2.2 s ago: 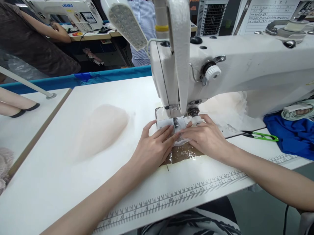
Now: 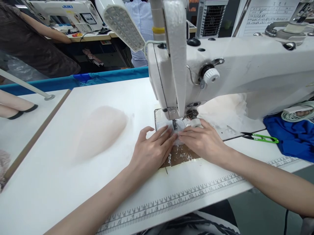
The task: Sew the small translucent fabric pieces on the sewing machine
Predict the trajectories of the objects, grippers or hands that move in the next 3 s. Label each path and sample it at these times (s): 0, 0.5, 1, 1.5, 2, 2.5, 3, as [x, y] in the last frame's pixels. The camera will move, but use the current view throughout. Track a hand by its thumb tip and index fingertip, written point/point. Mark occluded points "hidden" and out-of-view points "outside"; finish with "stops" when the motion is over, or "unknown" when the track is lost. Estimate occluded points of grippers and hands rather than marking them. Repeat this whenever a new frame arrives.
small translucent white fabric piece: [177, 131] [175, 130] [175, 130] [175, 129] [176, 141] [178, 140] [178, 140]
left hand: [172, 141]/[178, 135] [171, 138]/[175, 133] [170, 135]/[175, 132] [173, 137]/[174, 130] [169, 138]/[167, 140] [175, 143]/[178, 135] [176, 145]/[179, 133]
right hand: [186, 138]/[181, 139] [185, 136]/[180, 139] [186, 133]/[182, 137] [186, 132]/[181, 135] [188, 137]/[181, 143] [185, 135]/[181, 133] [184, 135]/[180, 131]

